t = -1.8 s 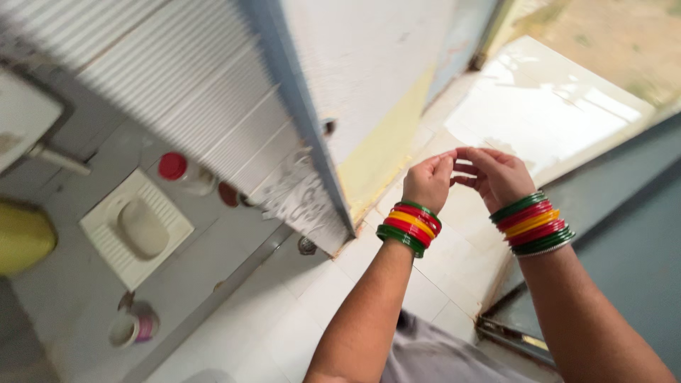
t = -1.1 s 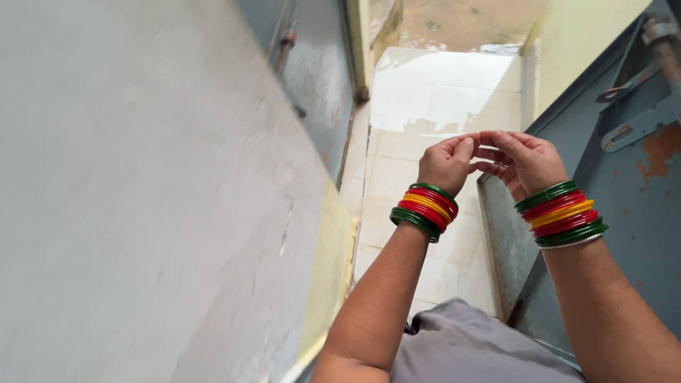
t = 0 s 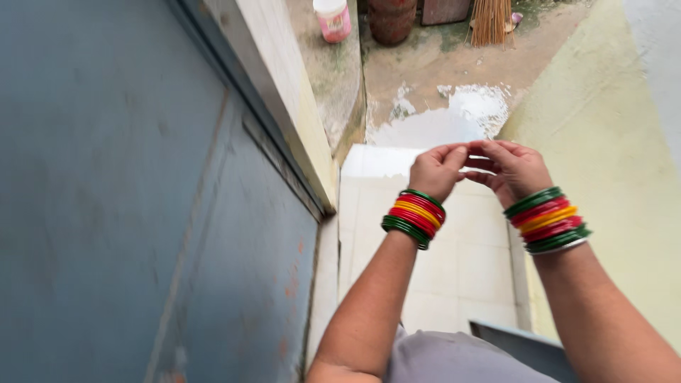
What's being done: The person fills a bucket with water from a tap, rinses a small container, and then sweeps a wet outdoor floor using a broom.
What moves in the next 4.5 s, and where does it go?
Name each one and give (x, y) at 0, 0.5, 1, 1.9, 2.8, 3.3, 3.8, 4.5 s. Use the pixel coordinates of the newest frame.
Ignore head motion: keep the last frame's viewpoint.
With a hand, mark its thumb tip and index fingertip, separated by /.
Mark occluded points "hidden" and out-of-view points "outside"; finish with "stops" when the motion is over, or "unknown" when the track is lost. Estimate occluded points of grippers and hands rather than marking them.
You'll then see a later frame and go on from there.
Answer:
left hand: (462, 146)/(471, 147) (431, 23)/(439, 28) outside outside outside outside outside outside
right hand: (488, 143)/(473, 146) (454, 12)/(442, 21) outside outside outside outside outside outside

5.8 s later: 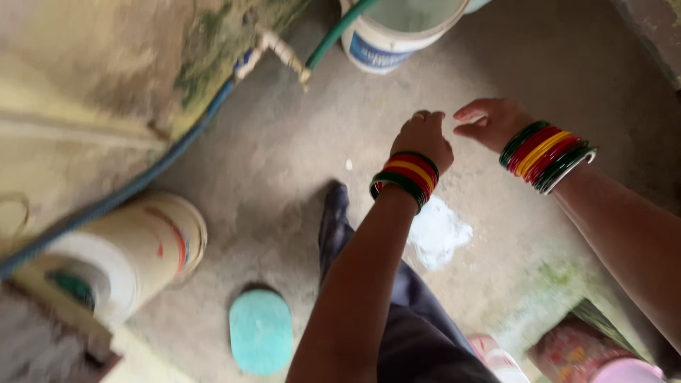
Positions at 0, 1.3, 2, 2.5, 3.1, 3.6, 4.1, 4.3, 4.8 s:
large white bucket with blue label: (396, 29) (400, 35) (424, 87) (423, 84) (429, 87) (445, 101) stops
pale green patterned bucket: (476, 5) (476, 5) (476, 5) (476, 5) (476, 5) (476, 5) (446, 14) (436, 18) (413, 25)
left hand: (443, 138)/(439, 112) (393, 78)/(394, 76) (399, 151)/(399, 152) (419, 79)/(428, 60) (454, 31)/(446, 28) (481, 45)/(480, 34) (451, 12)/outside (448, 14)/outside (428, 51)/(422, 59)
right hand: (455, 129)/(458, 115) (423, 79)/(420, 83) (413, 163)/(413, 155) (439, 66)/(440, 52) (450, 30)/(460, 40) (484, 56)/(490, 67) (449, 16)/(449, 5) (463, 19)/(455, 10) (470, 40)/(455, 25)

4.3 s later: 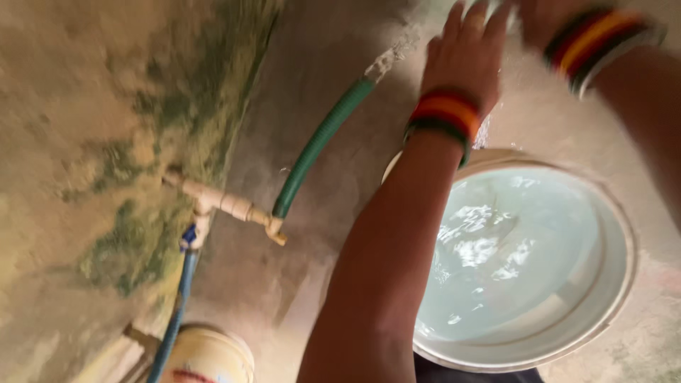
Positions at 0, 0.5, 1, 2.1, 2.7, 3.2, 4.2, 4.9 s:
pale green patterned bucket: (462, 24) (426, 49) (430, 56) stops
tap and valve fitting with attached hoses: (217, 199) (217, 199) (261, 276) (290, 232) (255, 195) (242, 164) (239, 167) (240, 186)
left hand: (486, 61)/(502, 6) (461, 126)/(453, 132) (352, 178)/(355, 168) (278, 243)/(295, 228) (275, 201)/(298, 196) (253, 162)/(287, 167) (252, 217)/(292, 191) (322, 233)/(330, 208)
right hand: (516, 37)/(497, 22) (540, 77)/(502, 56) (371, 178)/(360, 171) (288, 242)/(293, 230) (267, 205)/(262, 183) (261, 166)/(260, 152) (250, 170)/(243, 149) (300, 215)/(281, 203)

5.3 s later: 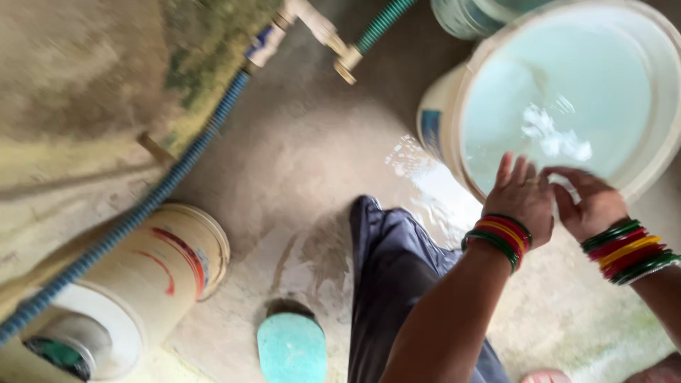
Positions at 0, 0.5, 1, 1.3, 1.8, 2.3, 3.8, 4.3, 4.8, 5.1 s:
large white bucket with blue label: (555, 106) (535, 145) (514, 206) (516, 258) (489, 347) (505, 369) outside outside outside outside
left hand: (542, 203)/(542, 172) (517, 210)/(515, 208) (500, 254)/(498, 245) (492, 323)/(489, 320) outside outside outside outside outside outside
right hand: (561, 179)/(559, 159) (538, 216)/(540, 212) (521, 255)/(524, 250) (512, 332)/(508, 327) outside outside outside outside outside outside

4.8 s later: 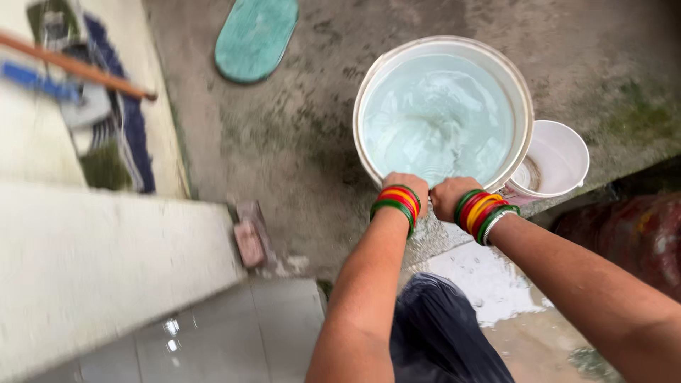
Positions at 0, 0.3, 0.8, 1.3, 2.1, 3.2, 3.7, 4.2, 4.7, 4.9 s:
large white bucket with blue label: (443, 117) (430, 123) stops
small pink Berger paint tub: (547, 162) (547, 162) (543, 155) (646, 101) (443, 122) (608, 159) (660, 218) outside outside outside
left hand: (417, 206)/(415, 202) (483, 180)/(474, 155) (526, 148)/(506, 135) (491, 106)/(478, 94) (399, 133)/(394, 88) (500, 121)/(478, 132) (550, 183)/(538, 194) (620, 251)/(622, 267) outside/(652, 331) outside
right hand: (437, 207)/(438, 204) (494, 189)/(492, 162) (526, 180)/(522, 179) outside (481, 110)/(486, 132) (680, 121)/outside outside outside outside outside

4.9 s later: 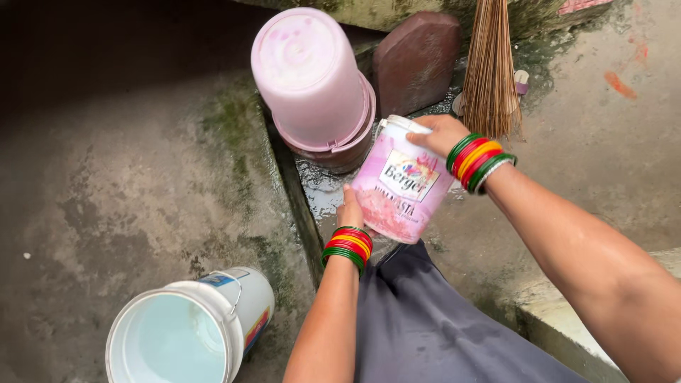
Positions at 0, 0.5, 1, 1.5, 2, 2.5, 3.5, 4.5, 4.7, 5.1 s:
small pink Berger paint tub: (404, 179) (448, 85) (414, 93) (222, 241) outside (179, 350) (183, 340) (332, 235) (470, 217) (638, 279)
left hand: (347, 185)/(365, 197) (393, 71)/(389, 92) (351, 126)/(362, 132) (197, 283)/(219, 272) outside (186, 362)/(161, 358) (184, 355)/(162, 339) (325, 295)/(317, 295) (438, 270)/(428, 265) (588, 277)/(582, 272)
right hand: (408, 138)/(407, 128) (477, 28)/(470, 31) (411, 72)/(414, 52) (187, 279)/(193, 255) (138, 380)/(134, 344) (173, 332)/(179, 307) (202, 343)/(201, 328) (358, 292)/(347, 285) (472, 278)/(462, 270) (607, 307)/(608, 294)

